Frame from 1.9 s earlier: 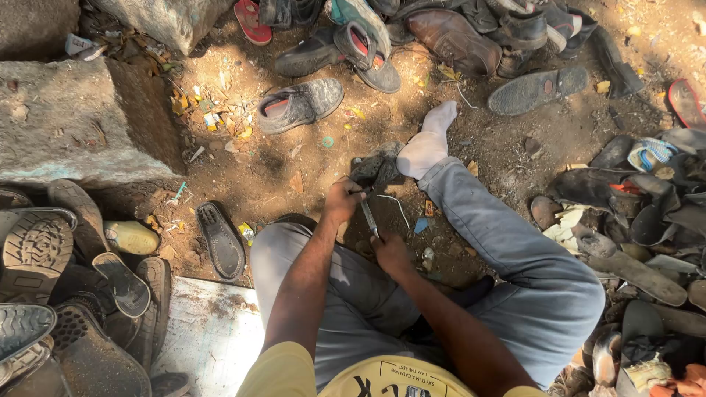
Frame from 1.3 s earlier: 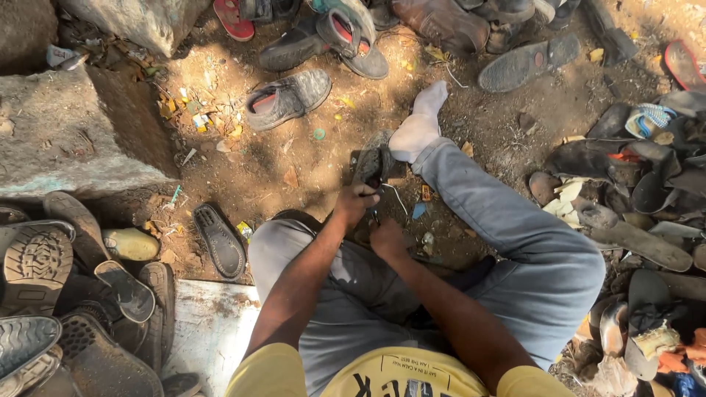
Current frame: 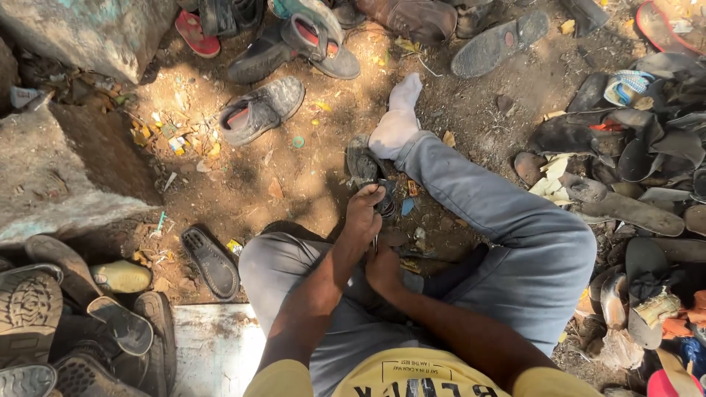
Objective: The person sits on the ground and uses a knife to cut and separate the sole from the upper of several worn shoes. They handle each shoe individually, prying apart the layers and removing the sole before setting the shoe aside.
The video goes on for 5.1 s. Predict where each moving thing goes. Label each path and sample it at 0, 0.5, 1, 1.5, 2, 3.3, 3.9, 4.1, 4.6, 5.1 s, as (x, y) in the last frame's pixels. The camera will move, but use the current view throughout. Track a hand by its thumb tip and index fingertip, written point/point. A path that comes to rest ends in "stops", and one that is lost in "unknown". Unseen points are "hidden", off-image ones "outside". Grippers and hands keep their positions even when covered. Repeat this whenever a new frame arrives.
knife: (375, 241) (377, 231) (392, 225) (386, 195) (377, 196) (372, 206) (370, 233) (375, 232) (378, 189) (375, 209)
dark worn shoe upper: (365, 169) (367, 168) (340, 186) (321, 198) (322, 193) (338, 181) (347, 179) (351, 177) (353, 163) (355, 165)
left hand: (382, 189)/(381, 188) (381, 208)/(392, 193) (379, 206)/(379, 204) (373, 185)/(369, 180) (369, 179)/(368, 176) (341, 164)/(342, 162) (354, 181)/(336, 162) (364, 195)/(341, 174) (363, 175)/(355, 181) (357, 174)/(345, 164)
right hand: (371, 250)/(376, 247) (371, 236)/(376, 230) (392, 232)/(398, 222) (390, 204)/(389, 200) (378, 206)/(383, 204) (379, 226)/(386, 222) (380, 249)/(385, 238) (383, 246)/(388, 235) (383, 203)/(388, 198) (376, 220)/(384, 223)

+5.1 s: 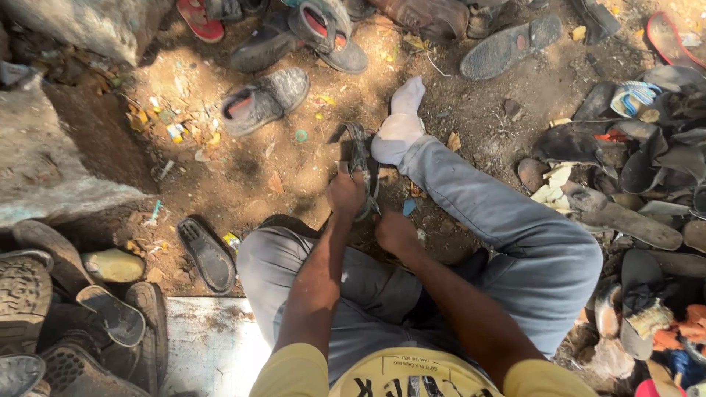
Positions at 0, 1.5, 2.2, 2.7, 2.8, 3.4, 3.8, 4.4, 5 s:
knife: (374, 206) (371, 229) (358, 221) hidden hidden hidden hidden hidden (384, 208)
dark worn shoe upper: (355, 160) (349, 167) (309, 171) (305, 168) (304, 171) (306, 172) (298, 182) (308, 188) (304, 183)
black shoe sole: hidden (380, 191) (380, 191) (368, 194) (369, 199) (370, 179) (375, 191) (377, 184) (377, 184)
dark red-edged insole: hidden (372, 175) (372, 175) (372, 175) (372, 175) (372, 175) (372, 175) (372, 175) (352, 153)
left hand: (357, 170)/(345, 159) (342, 172)/(349, 173) (359, 170)/(347, 162) (347, 163)/(340, 164) (345, 166)/(342, 163) (345, 169)/(336, 163) (337, 169)/(333, 164) (297, 164)/(295, 165) (355, 171)/(342, 172)
right hand: (375, 218)/(383, 221) (363, 249)/(375, 235) (368, 248)/(367, 223) (366, 174)/(368, 156) (361, 169)/(363, 151) (367, 199)/(368, 186) (371, 221)/(372, 201) (402, 271)/(400, 257) (397, 228)/(396, 211)

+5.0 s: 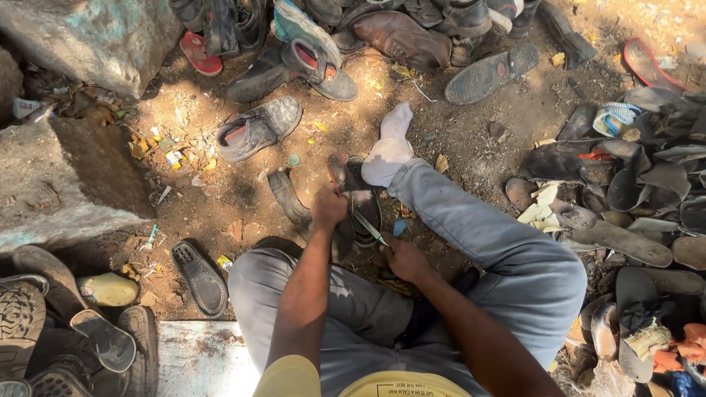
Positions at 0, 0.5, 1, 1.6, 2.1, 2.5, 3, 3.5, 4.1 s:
knife: (371, 228) (372, 213) (380, 206) (388, 198) (364, 190) (358, 194) (371, 198) (371, 192) (348, 208)
dark worn shoe upper: (296, 205) (398, 146) hidden hidden hidden hidden hidden hidden hidden
black shoe sole: (365, 204) (365, 204) (365, 204) (342, 198) outside outside hidden hidden hidden
dark red-edged insole: (338, 176) (423, 53) hidden hidden hidden hidden hidden hidden hidden
grey lace-up shoe: (259, 128) (259, 128) (259, 128) (259, 128) (259, 128) (259, 128) (255, 104) (318, 180) (330, 177)
left hand: (345, 194)/(333, 194) (398, 103)/(386, 99) (485, 175)/(486, 176) (332, 212)/(334, 219) outside (256, 182)/(244, 179) (239, 124)/(234, 118) (314, 206)/(310, 198) (320, 203)/(320, 199)
right hand: (384, 248)/(383, 232) (376, 229)/(380, 223) (379, 249)/(382, 232) (388, 219)/(389, 210) (369, 211)/(371, 206) (361, 214)/(366, 204) (373, 219)/(379, 205) (370, 215)/(374, 201) (359, 224)/(359, 204)

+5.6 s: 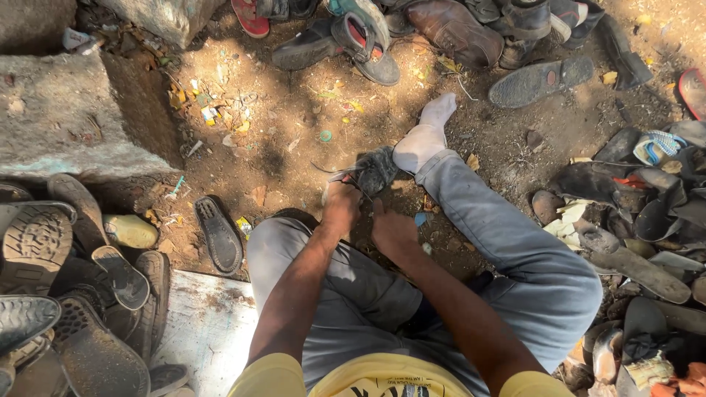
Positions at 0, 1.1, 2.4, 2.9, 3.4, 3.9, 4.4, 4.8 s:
knife: hidden (365, 207) (359, 219) (355, 218) (351, 227) (360, 237) (416, 218) (410, 205)
grey lace-up shoe: (367, 174) (368, 177) (370, 178) (370, 177) (374, 182) (375, 185) (384, 160) (374, 152)
left hand: (352, 204)/(354, 200) (356, 197)/(356, 191) (358, 195)/(357, 190) (360, 197)/(358, 192) (363, 194)/(365, 190) (354, 219)/(360, 212) (405, 199)/(405, 196) (406, 189)/(405, 185)
right hand: (380, 230)/(383, 202) (369, 218)/(369, 214) (357, 230)/(357, 235) (351, 231)/(351, 240) (349, 238)/(351, 230) (359, 252)/(362, 248) (412, 223)/(414, 213) (408, 216)/(410, 205)

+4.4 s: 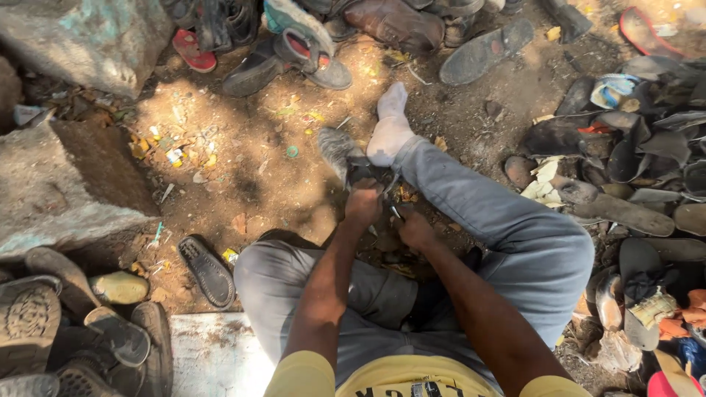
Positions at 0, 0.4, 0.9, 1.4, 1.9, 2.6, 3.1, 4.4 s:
knife: (395, 211) (386, 200) (383, 212) (374, 221) (368, 215) (375, 206) (368, 211) (370, 223)
grey lace-up shoe: (351, 162) (338, 157) (338, 158) (336, 165) (335, 159) (313, 203) (320, 203) (333, 197)
left hand: (381, 195)/(380, 192) (378, 185)/(376, 181) (373, 182)/(374, 179) (365, 175)/(367, 174) (363, 168)/(365, 171) (358, 197)/(357, 196) (355, 183)/(353, 180) (360, 168)/(353, 166)
right hand: (392, 217)/(393, 207) (386, 211)/(386, 199) (384, 225)/(389, 214) (376, 233)/(378, 223) (366, 223)/(369, 222) (377, 219)/(378, 210) (371, 224)/(373, 215) (374, 237)/(378, 231)

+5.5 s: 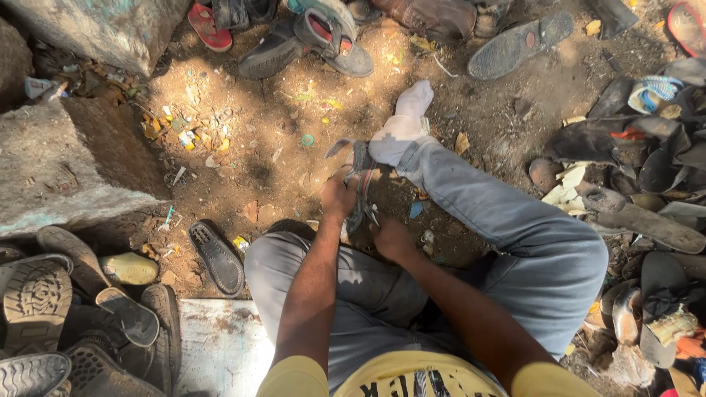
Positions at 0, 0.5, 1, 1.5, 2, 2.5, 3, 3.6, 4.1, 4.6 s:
knife: (373, 216) (370, 240) (390, 236) (378, 201) (381, 225) (382, 235) (393, 238) (372, 173) (501, 140) (414, 208)
grey lace-up shoe: (355, 182) (351, 178) (353, 171) (357, 167) (357, 166) (358, 169) (355, 176) (338, 182) (334, 173) (350, 185)
brown red-edged insole: hidden hidden hidden hidden (373, 175) (373, 175) (373, 175) (362, 159) (441, 146) hidden
left hand: (355, 176)/(348, 166) (352, 173)/(340, 161) (369, 189)/(340, 181) (368, 183)/(355, 187) (364, 177)/(348, 185) (364, 176)/(354, 192) (359, 183)/(352, 197) (353, 194)/(353, 195) (351, 190)/(317, 167) (361, 211)/(370, 199)
right hand: (372, 227)/(376, 220) (376, 261)/(378, 253) (391, 249)/(395, 234) (379, 213)/(383, 210) (378, 236)/(385, 226) (380, 251)/(390, 235) (396, 252)/(401, 240) (381, 200)/(383, 198) (479, 175)/(479, 172) (423, 234)/(423, 238)

